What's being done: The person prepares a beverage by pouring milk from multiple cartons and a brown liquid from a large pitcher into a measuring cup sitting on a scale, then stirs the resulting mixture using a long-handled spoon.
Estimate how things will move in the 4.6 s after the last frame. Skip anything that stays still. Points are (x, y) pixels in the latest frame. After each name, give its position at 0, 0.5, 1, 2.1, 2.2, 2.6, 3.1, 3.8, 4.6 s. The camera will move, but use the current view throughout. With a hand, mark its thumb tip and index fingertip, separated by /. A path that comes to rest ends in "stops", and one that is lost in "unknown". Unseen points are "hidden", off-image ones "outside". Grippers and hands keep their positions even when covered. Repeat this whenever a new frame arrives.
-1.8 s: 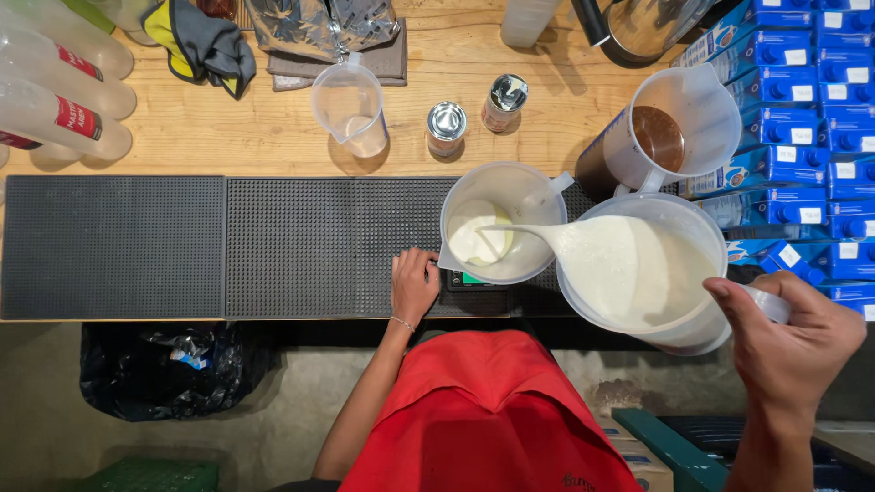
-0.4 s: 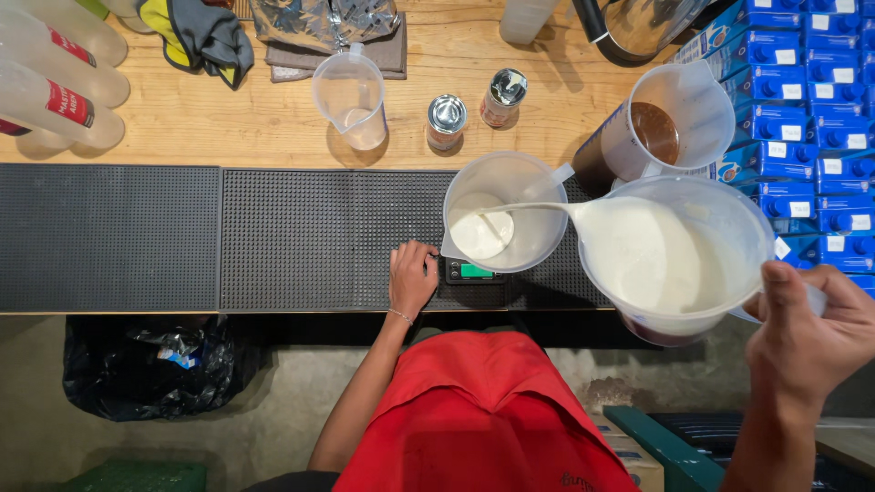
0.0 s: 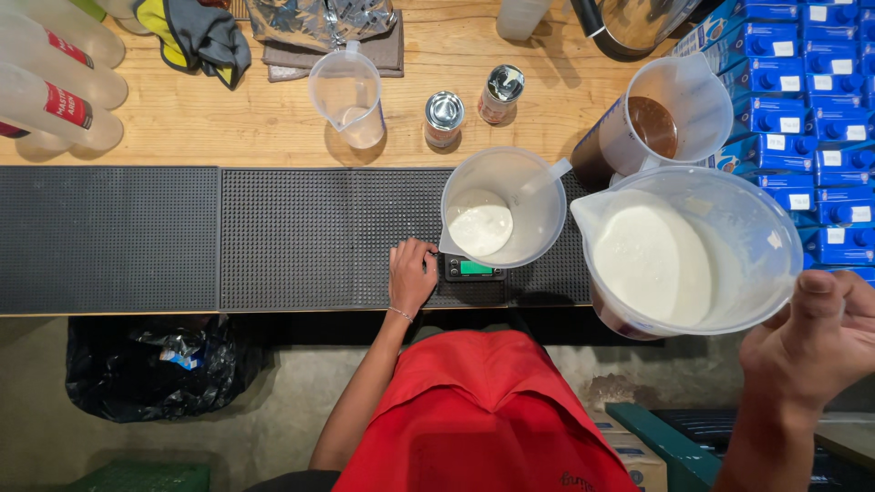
clear pitcher of white cream: (684, 254) (637, 266) (677, 258) (636, 268) (642, 267) (706, 255) (655, 268) (667, 274) (643, 273)
right hand: (810, 270)/(803, 320) (710, 256)/(724, 299) (786, 270)/(789, 317) (702, 254)/(730, 305) (708, 254)/(736, 306) (852, 279)/(822, 296) (753, 266)/(751, 316) (764, 265)/(765, 321) (730, 264)/(731, 305)

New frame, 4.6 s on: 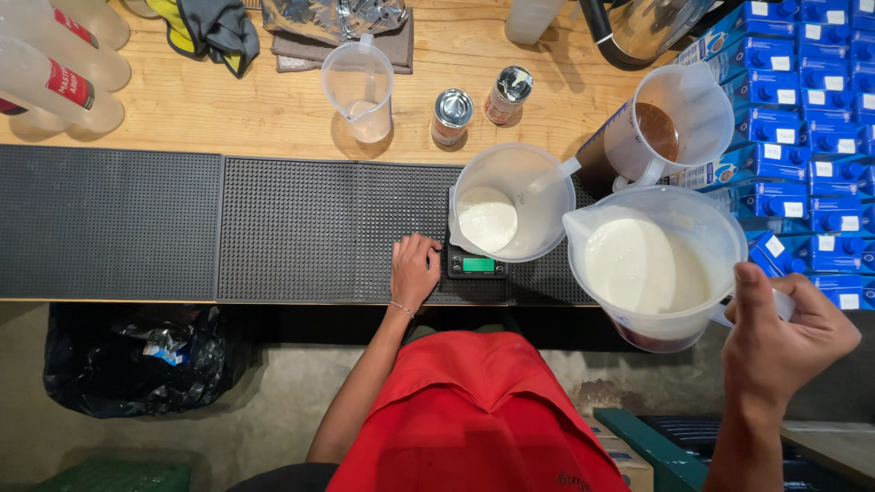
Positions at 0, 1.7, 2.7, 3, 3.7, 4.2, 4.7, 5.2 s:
clear pitcher of white cream: (655, 267) (501, 339) (371, 151) (385, 120) stops
clear pitcher of brown liquid: (660, 128) (660, 128) (660, 128) (660, 128) (660, 128) (660, 128) (663, 130) (681, 194)
left hand: (430, 248)/(437, 248) (462, 263)/(500, 262) (489, 283)/(492, 263) (482, 265)/(484, 245) (485, 283)/(492, 260) (541, 293)/(552, 285) (446, 278)/(443, 263) (423, 245)/(421, 232)
right hand: (736, 261)/(736, 302) (602, 303)/(618, 344) (425, 171)/(412, 196) (435, 147)/(423, 172) (412, 261)/(411, 234) (632, 199)/(639, 191) (660, 165)/(634, 194) (738, 238)/(717, 279)

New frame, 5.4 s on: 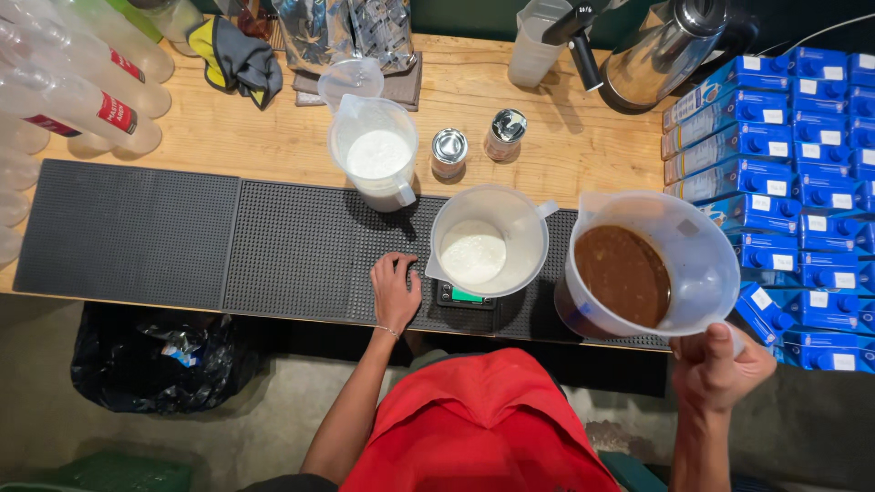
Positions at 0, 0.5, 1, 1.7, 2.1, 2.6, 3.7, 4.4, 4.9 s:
clear pitcher of brown liquid: (643, 268) (613, 303) (615, 312) (616, 313) (617, 314) (617, 312) (623, 309) (629, 318) (657, 304)
right hand: (714, 325)/(709, 365) (681, 339)/(684, 387) (676, 346)/(687, 381) (681, 354)/(701, 385) (684, 357)/(701, 385) (686, 351)/(713, 394) (695, 343)/(708, 378) (699, 351)/(709, 354) (754, 343)/(763, 410)

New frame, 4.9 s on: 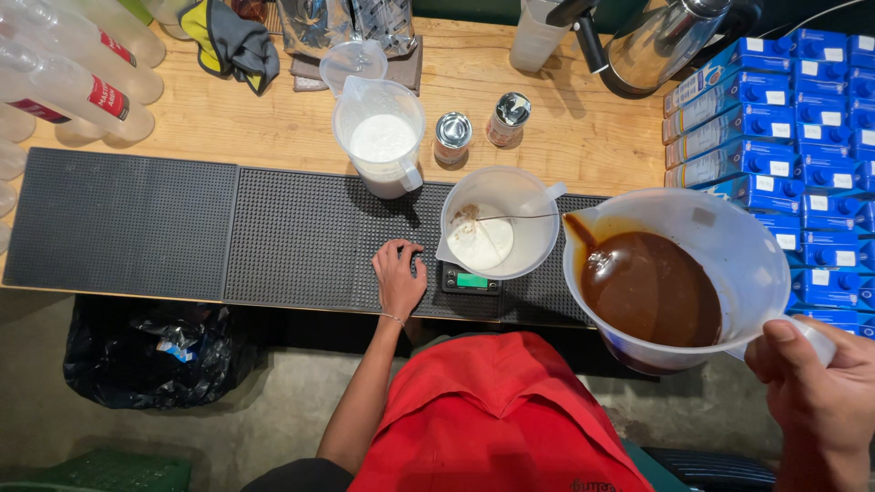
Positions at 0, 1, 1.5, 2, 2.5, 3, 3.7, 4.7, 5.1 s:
clear pitcher of brown liquid: (673, 280) (646, 280) (682, 271) (616, 285) (621, 290) (634, 290) (643, 286) (647, 259) (654, 208)
left hand: (416, 260)/(419, 251) (417, 261)/(420, 250) (416, 261)/(419, 251) (416, 261)/(419, 251) (416, 261)/(419, 250) (416, 261)/(419, 250) (415, 261)/(418, 250) (469, 302)/(476, 284) (483, 303)/(482, 294)
right hand: (772, 314)/(780, 380) (730, 306)/(744, 358) (808, 331)/(809, 379) (686, 312)/(705, 363) (686, 316)/(713, 359) (704, 316)/(727, 358) (726, 315)/(741, 364) (738, 298)/(743, 351) (707, 262)/(684, 300)

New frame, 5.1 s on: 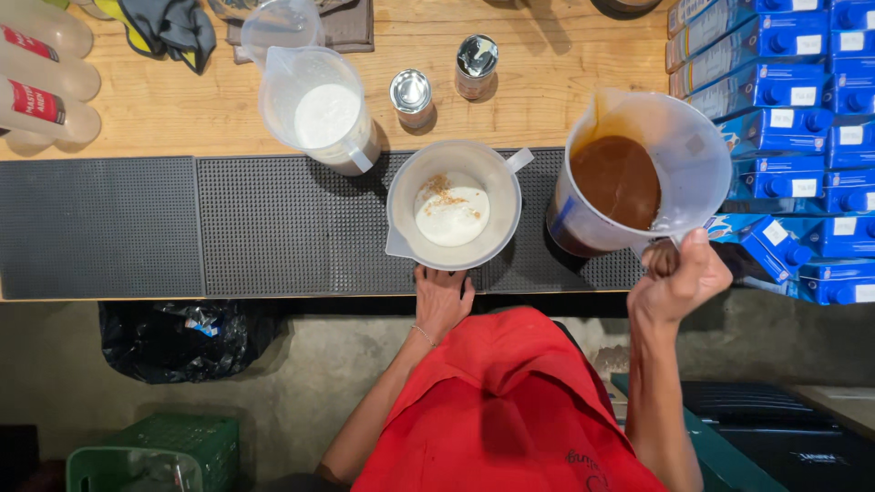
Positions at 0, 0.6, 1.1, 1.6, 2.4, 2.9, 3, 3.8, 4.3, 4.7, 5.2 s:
clear pitcher of brown liquid: (636, 175) (621, 100) (634, 91) stops
blue Frisian Flag milk carton: (760, 246) (760, 246) (760, 246) (783, 253) (556, 325) (477, 356) (461, 355) (458, 327) (496, 284) (488, 225) (504, 179)
small blue screw cap: (800, 254) (800, 254) (800, 254) hidden hidden hidden hidden (401, 260) (387, 266) stops
left hand: (466, 279)/(465, 269) (505, 282)/(517, 256) (605, 228)/(618, 214) (772, 269)/(817, 244) (540, 302)/(508, 315) (449, 357)/(481, 353) (440, 353)/(456, 344) (405, 261)/(403, 252) (471, 356)/(493, 268) (496, 263)/(473, 181) (513, 228)/(457, 183)
right hand: (699, 235)/(673, 277) (678, 145)/(656, 173) (672, 163)/(660, 165) (707, 264)/(768, 250) (541, 349)/(541, 294) (482, 344)/(489, 310) (472, 348)/(477, 312) (471, 279)/(484, 308) (512, 230)/(512, 257) (594, 260)/(530, 182) (537, 204)/(556, 159)

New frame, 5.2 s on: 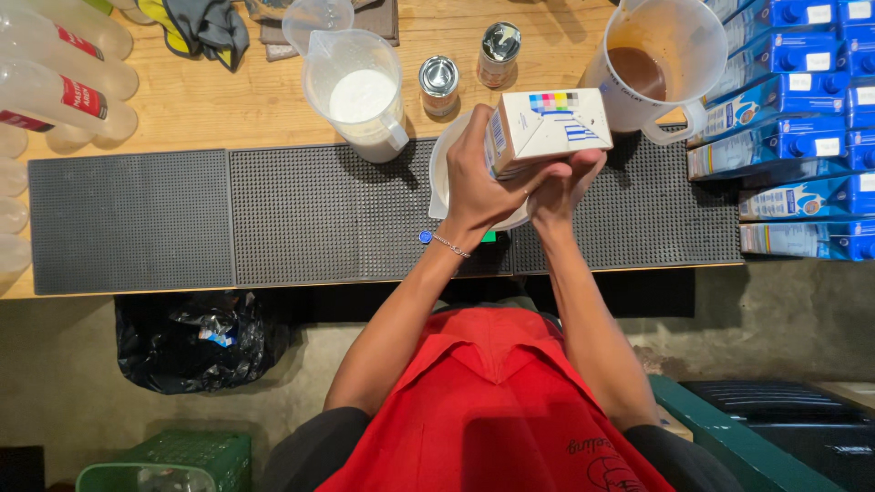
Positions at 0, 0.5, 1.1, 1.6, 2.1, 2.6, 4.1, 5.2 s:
blue Frisian Flag milk carton: (544, 134) (556, 129) (580, 121) (598, 113) (581, 118) (591, 129) (592, 94) (561, 115)
left hand: (562, 168)/(504, 133) (580, 161)/(520, 131) (611, 152)/(561, 116) (601, 169)/(552, 104) (584, 172)/(552, 114) (588, 181)/(563, 123) (565, 114)/(560, 75) (429, 246)/(426, 232)
right hand: (569, 168)/(582, 132) (567, 149)/(591, 123) (617, 129)/(623, 104) (647, 115)/(697, 98) (671, 92)/(625, 56) (693, 95)/(605, 63) (554, 93)/(629, 45) (544, 100)/(625, 56)

